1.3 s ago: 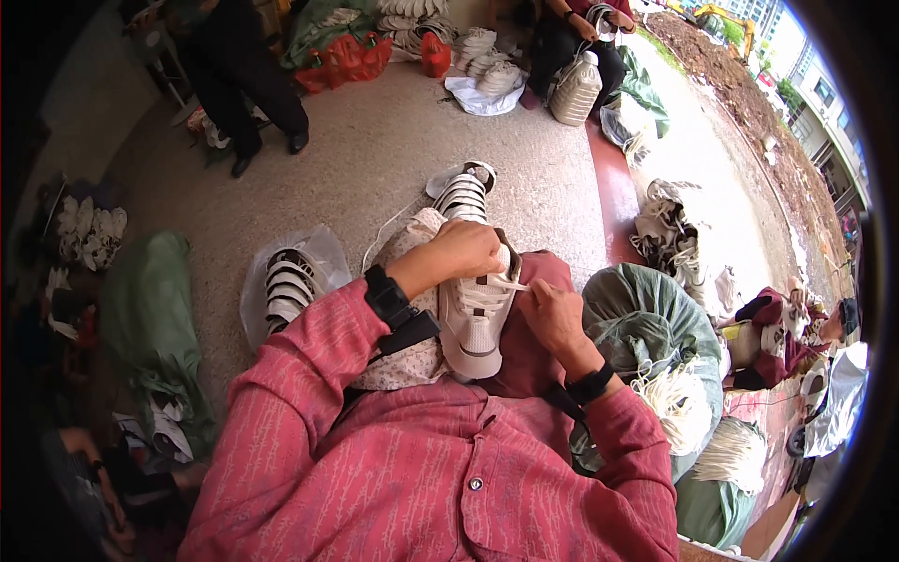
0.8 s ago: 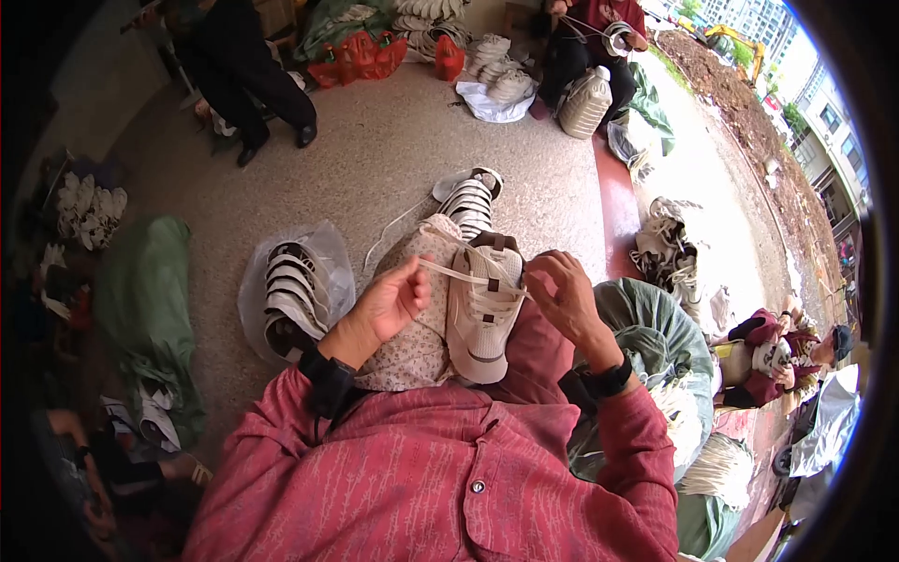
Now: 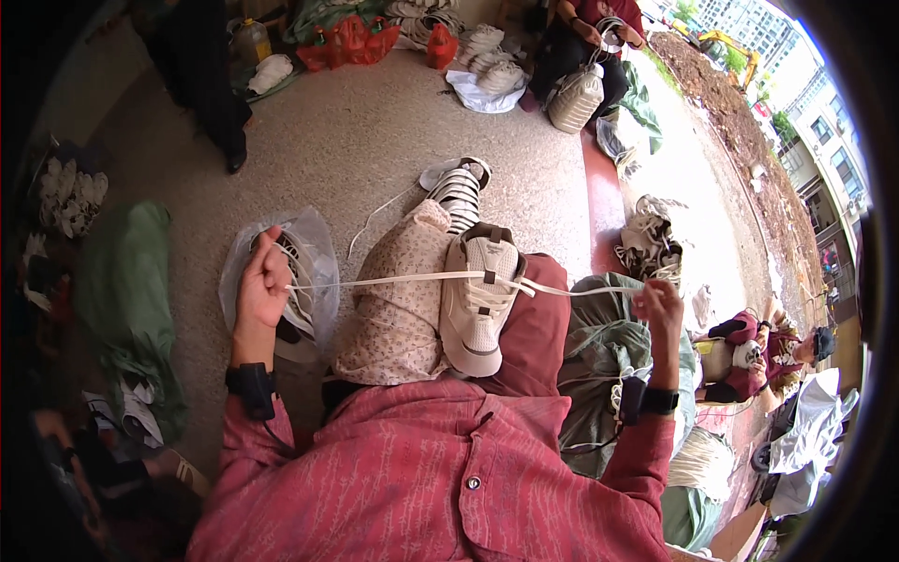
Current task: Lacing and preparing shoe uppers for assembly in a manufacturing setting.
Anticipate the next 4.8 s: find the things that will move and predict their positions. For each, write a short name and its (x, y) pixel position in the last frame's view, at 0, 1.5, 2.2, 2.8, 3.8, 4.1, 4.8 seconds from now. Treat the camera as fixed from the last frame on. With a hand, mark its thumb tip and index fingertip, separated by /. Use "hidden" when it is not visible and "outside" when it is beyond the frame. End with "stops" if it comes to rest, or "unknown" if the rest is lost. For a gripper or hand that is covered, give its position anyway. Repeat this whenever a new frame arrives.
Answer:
white shoelace: (485, 278) (465, 282) (466, 288) (496, 278) stops
left hand: (261, 241)/(278, 234) (451, 280)/(470, 254) (458, 279)/(467, 259) (460, 290)/(451, 274) (460, 263)/(473, 260) (462, 267)/(465, 261) (466, 292)/(451, 285)
right hand: (644, 284)/(642, 283) (500, 240)/(496, 239) (491, 251)/(490, 252) (578, 196)/(572, 193) (584, 219)/(581, 207) (593, 219)/(589, 207) (598, 239)/(596, 228)

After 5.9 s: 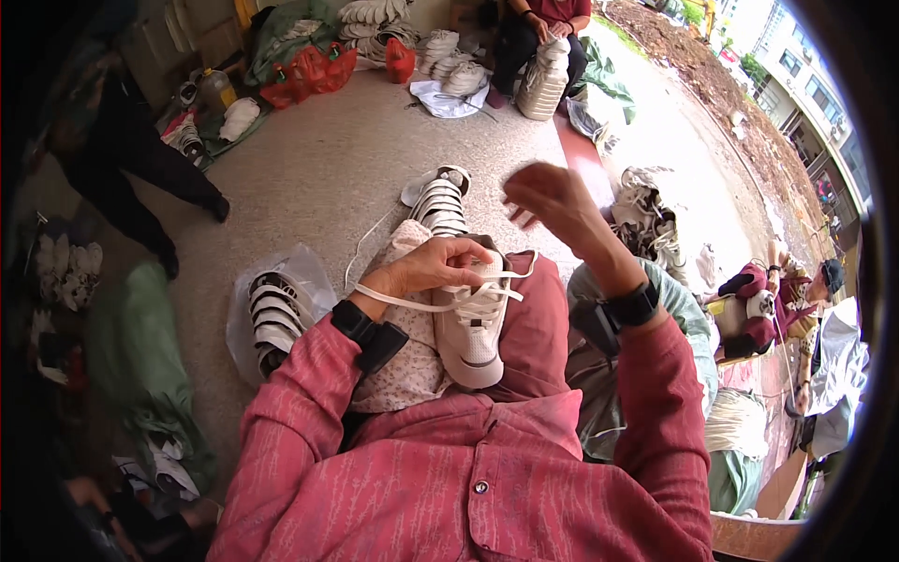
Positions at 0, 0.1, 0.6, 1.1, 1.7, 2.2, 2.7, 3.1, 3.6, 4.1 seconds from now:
left hand: (480, 288)/(492, 263) (484, 284)/(493, 264) (482, 284)/(464, 278) (403, 252)/(403, 263) (360, 247)/(360, 249) (344, 222)/(352, 224) (420, 264)/(422, 270) (435, 275)/(437, 284) (435, 280)/(440, 287) (446, 274)/(444, 285)
right hand: (496, 201)/(491, 196) (534, 250)/(533, 270) (532, 244)/(529, 257) (587, 256)/(577, 258) (593, 254)/(581, 249) (593, 253)/(583, 249) (523, 285)/(518, 295) (523, 283)/(516, 291) (522, 277)/(529, 297) (523, 269)/(523, 276)

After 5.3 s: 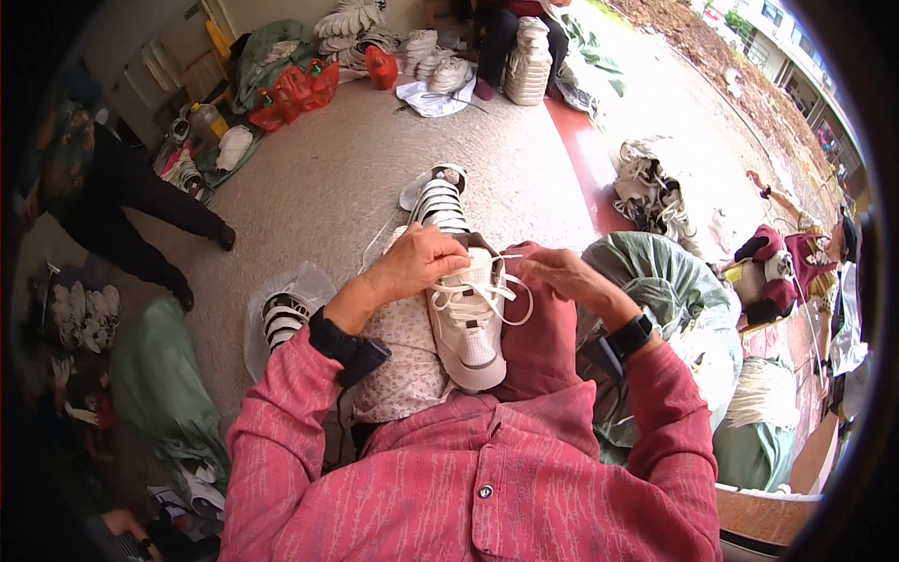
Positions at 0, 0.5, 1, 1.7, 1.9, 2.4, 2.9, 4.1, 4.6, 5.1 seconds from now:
stack of laced beige shoe uppers: (468, 318) (471, 322) (470, 314) (470, 314) (470, 314) (470, 314) (470, 314) (484, 315) (538, 345) (509, 319)
white shoelace: (483, 291) (494, 294) (471, 283) (473, 285) (474, 289) (471, 290) (472, 281) (510, 324) hidden hidden
left hand: (466, 268)/(463, 266) (494, 272)/(495, 268) (429, 251)/(431, 252) (438, 310)/(440, 294) (439, 307)/(439, 297) (431, 312)/(439, 290) (419, 244)/(424, 234) (466, 239)/(469, 253) (478, 251)/(475, 252) (483, 263)/(461, 267)
right hand: (525, 267)/(524, 278) (519, 271)/(519, 286) (527, 263)/(511, 280) (517, 284)/(516, 271) (516, 296)/(515, 282) (518, 300)/(526, 283) (493, 232)/(493, 236) (512, 261)/(501, 235) (571, 329)/(550, 282) (543, 287)/(538, 252)

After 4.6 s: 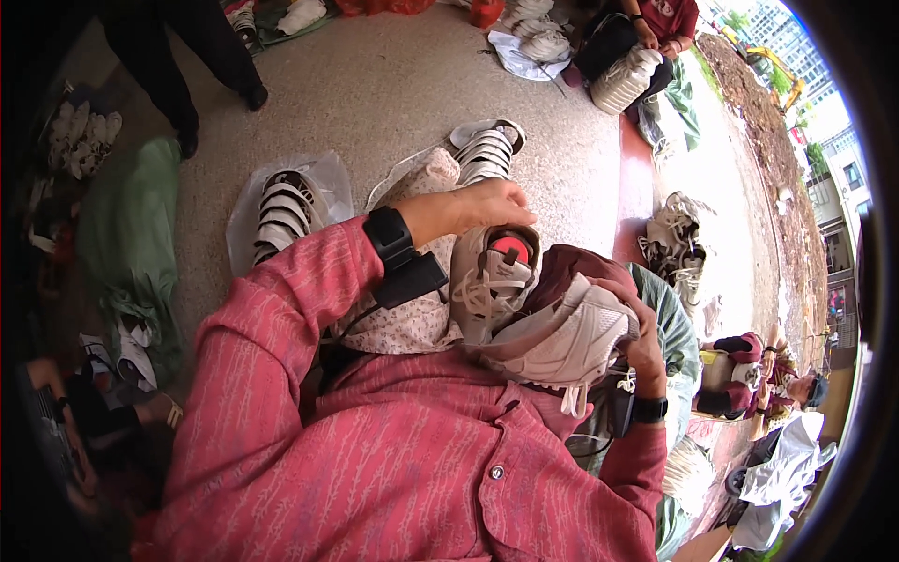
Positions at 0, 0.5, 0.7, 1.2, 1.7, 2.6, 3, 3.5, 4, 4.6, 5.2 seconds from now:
stack of laced beige shoe uppers: (559, 337) (533, 299) (547, 303) (555, 323) (515, 277) (593, 167) (360, 115) (353, 165) (359, 174) stops
stack of unlaced beige shoe uppers: (483, 159) (483, 159) (483, 159) (483, 159) (483, 159) (483, 159) (483, 159) (483, 159) (483, 159) (479, 181) (471, 171)
left hand: (538, 222)/(528, 220) (533, 234)/(501, 227) (548, 240)/(522, 214) (575, 276)/(565, 249) (483, 210)/(488, 234) (565, 212)/(551, 160) (370, 96)/(361, 93) (367, 160)/(352, 175) (394, 201)/(369, 215) (459, 223)/(449, 189) (428, 198)/(432, 183)
right hand: (592, 336)/(593, 284) (577, 285)/(585, 250) (600, 293)/(607, 253) (627, 300)/(624, 267) (564, 246)/(557, 223) (637, 170)/(622, 134) (585, 249)/(582, 241) (584, 270)/(588, 250) (587, 273)/(589, 253) stops

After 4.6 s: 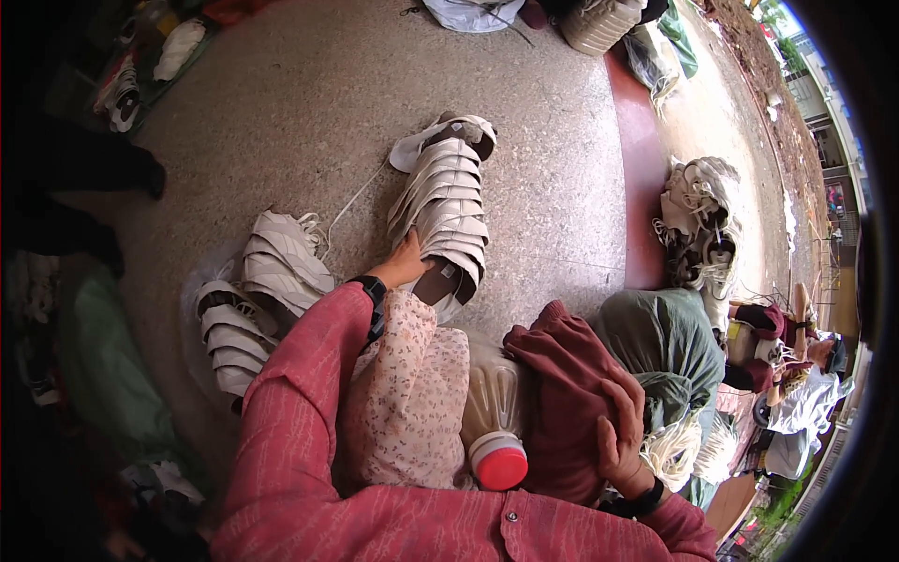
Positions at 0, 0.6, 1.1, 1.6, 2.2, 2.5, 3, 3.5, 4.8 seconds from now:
stack of unlaced beige shoe uppers: (442, 232) (425, 254) (207, 269) (168, 383) hidden hidden hidden hidden outside
single beige shoe upper with brown lining: hidden hidden hidden hidden (684, 536) (759, 466) (677, 384) (499, 458) hidden
left hand: (431, 271)/(408, 225) (382, 274)/(381, 244) (192, 277)/(189, 233) (63, 305)/(46, 200) unknown
right hand: (602, 422)/(608, 383) (601, 420)/(608, 383) (594, 416)/(605, 382) (579, 402)/(593, 364) (522, 381)/(556, 309) (568, 334)/(586, 264) (715, 398)/(688, 403) (571, 434)/(575, 422) (585, 541)/(662, 527)

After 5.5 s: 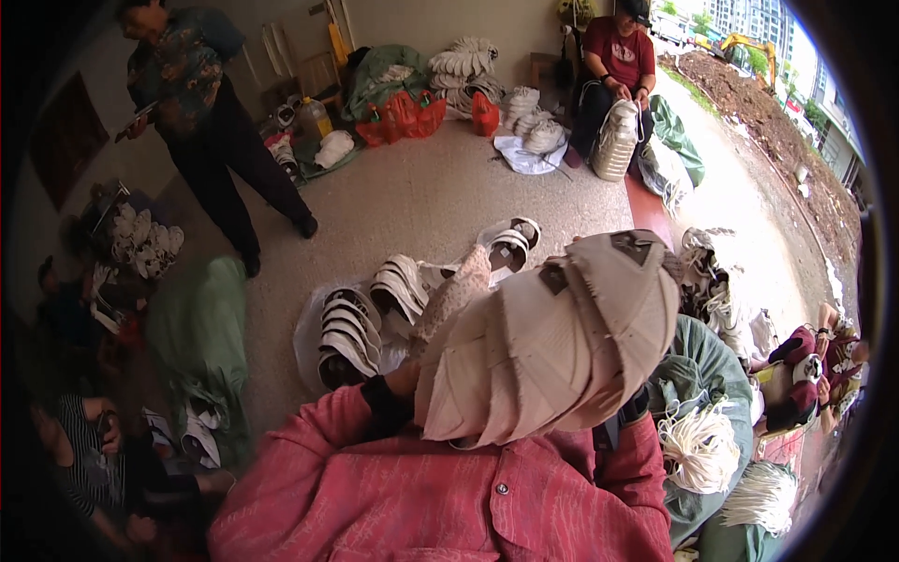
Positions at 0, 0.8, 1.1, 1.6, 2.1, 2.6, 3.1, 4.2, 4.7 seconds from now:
stack of unlaced beige shoe uppers: (548, 341) (560, 322) (535, 334) (536, 322) (530, 343) (534, 341) (529, 338) (523, 334) (520, 331)
left hand: (442, 382)/(458, 351) (507, 365)/(513, 356) (489, 320)/(479, 288) (552, 277)/(538, 237) (547, 308)/(540, 264) (548, 300)/(527, 263) (545, 289)/(539, 254) (529, 276)/(527, 260) (534, 286)/(521, 267)
right hand: (652, 315)/(618, 279) (625, 291)/(617, 275) (570, 302)/(576, 286) (573, 256)/(577, 246) (579, 300)/(565, 275) (575, 283)/(559, 274) (559, 278)/(561, 265) (569, 273)/(548, 265) (570, 265)/(545, 277)

